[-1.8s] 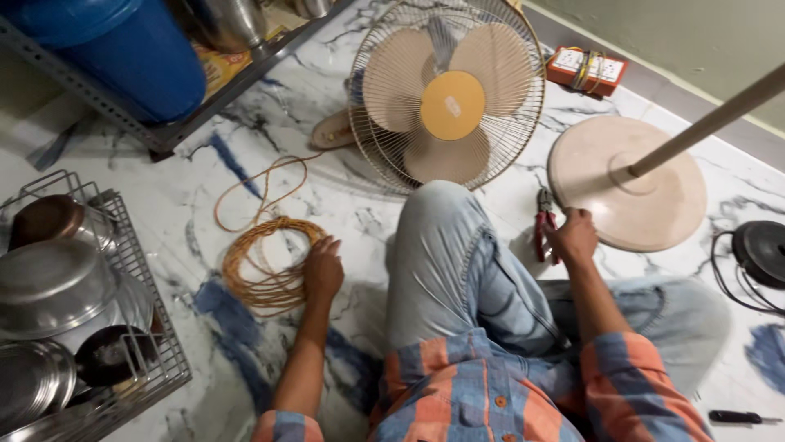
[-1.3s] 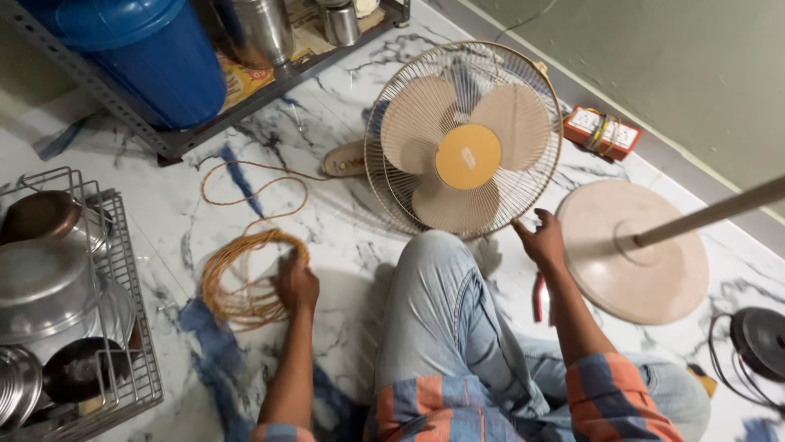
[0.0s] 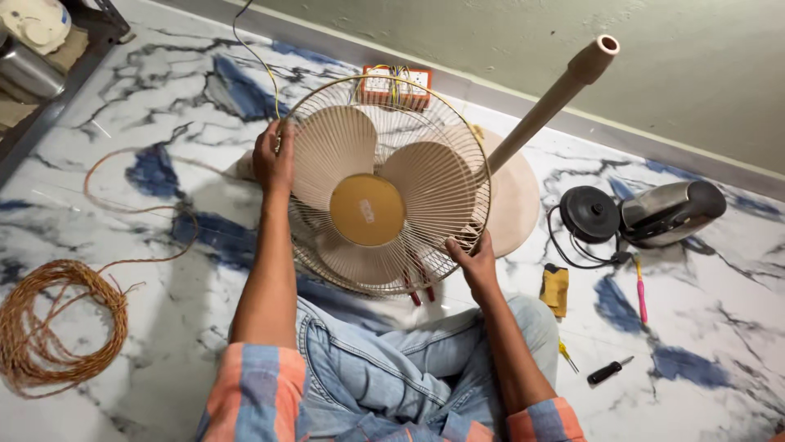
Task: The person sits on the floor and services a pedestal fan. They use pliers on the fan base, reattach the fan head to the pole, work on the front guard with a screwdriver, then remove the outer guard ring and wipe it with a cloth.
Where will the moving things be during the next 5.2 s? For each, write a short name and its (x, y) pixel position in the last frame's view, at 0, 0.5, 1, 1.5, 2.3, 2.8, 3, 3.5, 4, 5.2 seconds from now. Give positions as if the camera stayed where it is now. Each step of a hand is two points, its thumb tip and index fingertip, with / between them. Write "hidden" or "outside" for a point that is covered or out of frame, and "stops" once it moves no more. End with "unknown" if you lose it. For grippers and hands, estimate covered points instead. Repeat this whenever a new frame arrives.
beige fan head with wire guard: (380, 190) (350, 182) (344, 189) (334, 188) stops
beige fan stand with round base: (493, 172) (493, 172) (476, 194) (486, 197) (704, 307) (738, 351) (747, 344) (740, 337) (727, 338) (783, 266)
left hand: (293, 106)/(282, 97) (383, 166)/(342, 110) (369, 146)/(343, 115) (441, 207)/(434, 176) (665, 382)/(628, 303) (656, 378)/(630, 320) (653, 373)/(623, 323) (640, 368)/(616, 330) (686, 385)/(677, 341) (717, 372)/(715, 331)
right hand: (449, 241)/(463, 222) (463, 227)/(473, 213) (504, 123)/(517, 132) (524, 125)/(536, 130) outside outside outside outside (682, 363)/(744, 392) (686, 331)/(657, 311)

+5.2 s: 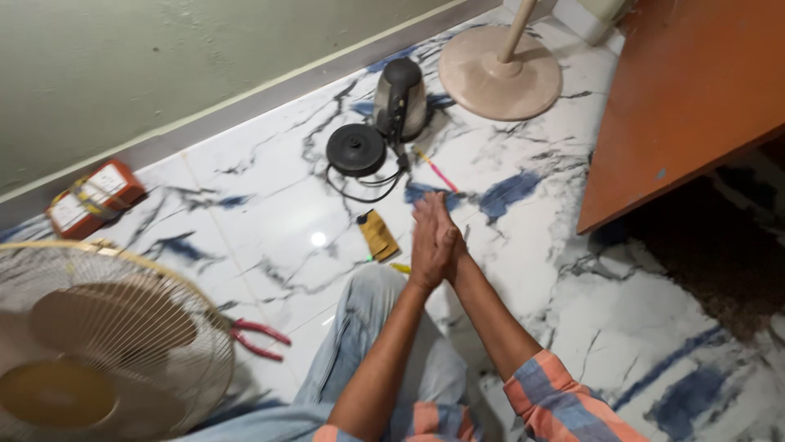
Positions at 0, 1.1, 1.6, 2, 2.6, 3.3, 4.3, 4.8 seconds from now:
beige fan head with wire guard: (92, 350) (131, 342) (253, 252) (220, 273) (177, 297) (169, 292) (182, 286) (192, 288)
yellow screwdriver: (401, 268) (401, 268) (401, 268) (401, 268) (401, 268) hidden (183, 196) (198, 191)
left hand: (454, 228)/(439, 193) outside (140, 246)/(70, 240) (181, 315)/(108, 284) (250, 371)/(136, 357) (241, 348)/(134, 340) (223, 397)/(139, 385) (178, 384)/(141, 399)
right hand: (442, 200)/(426, 197) (189, 331)/(193, 294) (293, 287)/(302, 262) (242, 347)/(271, 297) (222, 400)/(239, 344) (402, 277)/(402, 268) (153, 216)/(150, 220) (169, 210)/(167, 200)

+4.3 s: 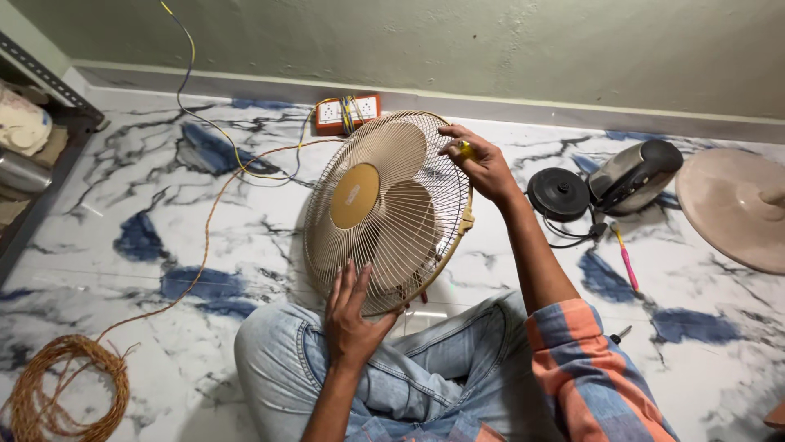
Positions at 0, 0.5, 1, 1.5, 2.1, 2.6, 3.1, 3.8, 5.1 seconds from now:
beige fan head with wire guard: (384, 211) (379, 216) (374, 204) (373, 208) (377, 208) (376, 209) (400, 210) (404, 207) (410, 260)
red-handled pliers: (423, 292) (423, 292) (423, 292) (468, 279) (515, 266) (557, 279) stops
yellow screwdriver: (465, 150) (464, 152) (450, 115) (493, 193) (532, 265) (479, 196) (502, 152) (487, 277) (577, 278)
left hand: (395, 311)/(364, 260) (367, 278)/(322, 270) (426, 300)/(351, 256) (419, 303)/(369, 249) (416, 305)/(372, 253) (373, 279)/(330, 222) (451, 317)/(406, 255) (453, 95)/(435, 78) (510, 297)/(515, 228)
right hand: (450, 151)/(442, 153) (450, 154)/(445, 145) (431, 115)/(430, 114) (415, 265)/(422, 252) (537, 280)/(541, 268) (459, 198)/(467, 194) (477, 179)/(480, 142) (459, 281)/(489, 272) (568, 266)/(564, 243)

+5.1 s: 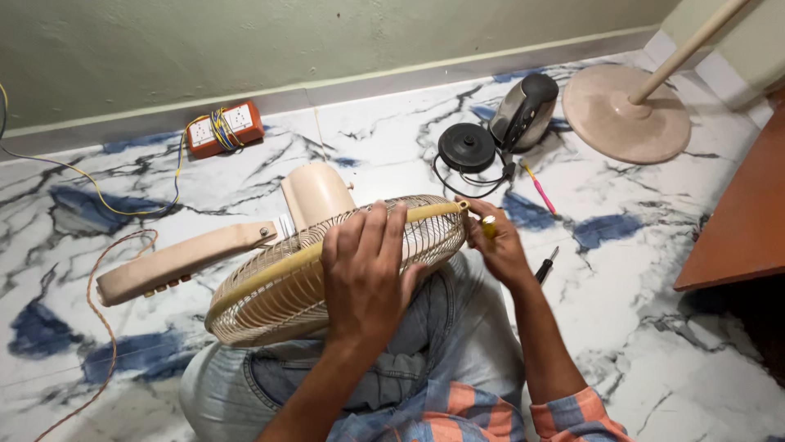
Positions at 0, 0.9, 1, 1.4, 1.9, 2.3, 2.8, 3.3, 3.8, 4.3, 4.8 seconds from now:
beige fan head with wire guard: (321, 264) (317, 244) (311, 238) (343, 209) (384, 221) (358, 232) (319, 243) (321, 235) (326, 228) (320, 222) (332, 237)
yellow screwdriver: (487, 226) (537, 172) (524, 178) (524, 252) (522, 272) stops
black-handled screwdriver: (545, 269) (545, 269) (545, 269) (548, 265) (553, 261) (589, 222) (508, 197) (489, 183) (469, 181) (451, 173) (475, 178)
left hand: (420, 269)/(400, 205) (414, 249)/(401, 205) (408, 243)/(394, 205) (386, 213)/(373, 189) (404, 223)/(399, 208) (404, 220)/(392, 198) (412, 243)/(416, 219) (419, 240)/(419, 234) (419, 238)/(415, 240) (366, 257)/(355, 181) (371, 302)/(393, 208)
right hand: (472, 219)/(464, 199) (538, 172)/(557, 143) (513, 181)/(533, 153) (521, 257)/(530, 243) (544, 270)/(555, 274) (601, 225)/(607, 213) (525, 215)/(564, 196) (504, 204)/(527, 187) (482, 206)/(499, 191) (472, 190)/(464, 171) (475, 183)/(481, 164)

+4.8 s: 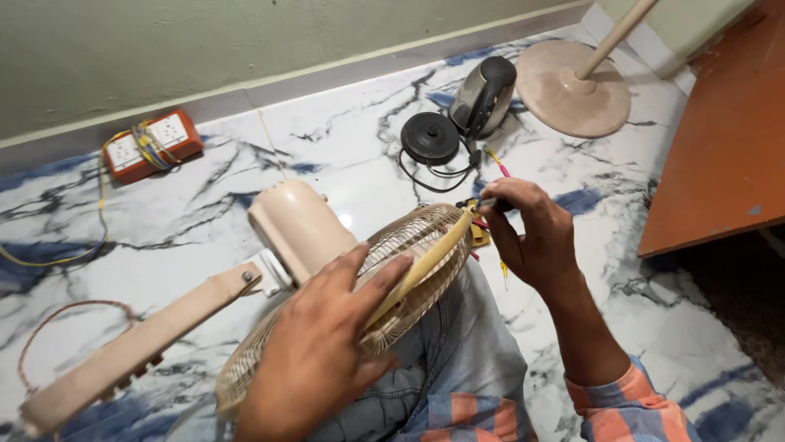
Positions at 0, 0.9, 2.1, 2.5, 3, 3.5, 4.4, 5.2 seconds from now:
beige fan head with wire guard: (337, 295) (344, 356) (323, 285) (321, 259) (340, 226) (339, 219) (345, 219) (351, 217)
black-handled screwdriver: (493, 205) (570, 359) (499, 211) (480, 153) (474, 112) (463, 99) (469, 88) hidden
left hand: (395, 362)/(407, 252) (398, 354)/(408, 248) (375, 302)/(383, 195) (376, 295)/(385, 188) (387, 275)/(401, 172) (390, 284)/(405, 186) (383, 293)/(399, 198) (388, 296)/(405, 202)
right hand: (483, 204)/(494, 186) (502, 209)/(510, 197) (455, 166)/(485, 163) (471, 156)/(496, 145) (465, 150)/(481, 140) (464, 146)/(471, 126) (464, 154)/(480, 124) (463, 156)/(479, 137)

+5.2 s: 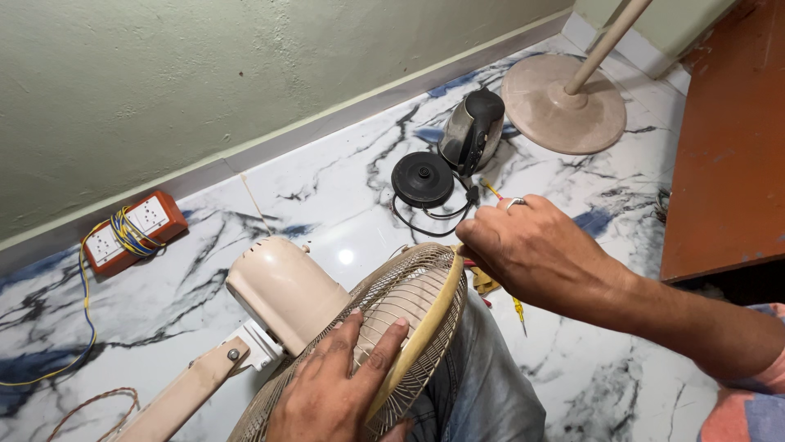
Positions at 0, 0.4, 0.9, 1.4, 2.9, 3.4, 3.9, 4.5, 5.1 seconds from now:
beige fan head with wire guard: (343, 341) (345, 338) (335, 334) (336, 339) (349, 343) (349, 344) (354, 353) (350, 362) (344, 346)
left hand: (397, 431)/(403, 316) (398, 431)/(401, 318) (387, 415)/(381, 301) (384, 417)/(376, 304) (377, 426)/(375, 307) (373, 424)/(369, 308) (377, 430)/(377, 311) (376, 428)/(371, 307) (365, 426)/(363, 310)
right hand: (463, 263)/(478, 240) (462, 257)/(479, 234) (476, 256)/(479, 232) (455, 230)/(474, 206) (449, 235)/(480, 218) (451, 239)/(470, 219) (448, 237)/(466, 224) (446, 247)/(466, 231) (447, 244)/(477, 228)

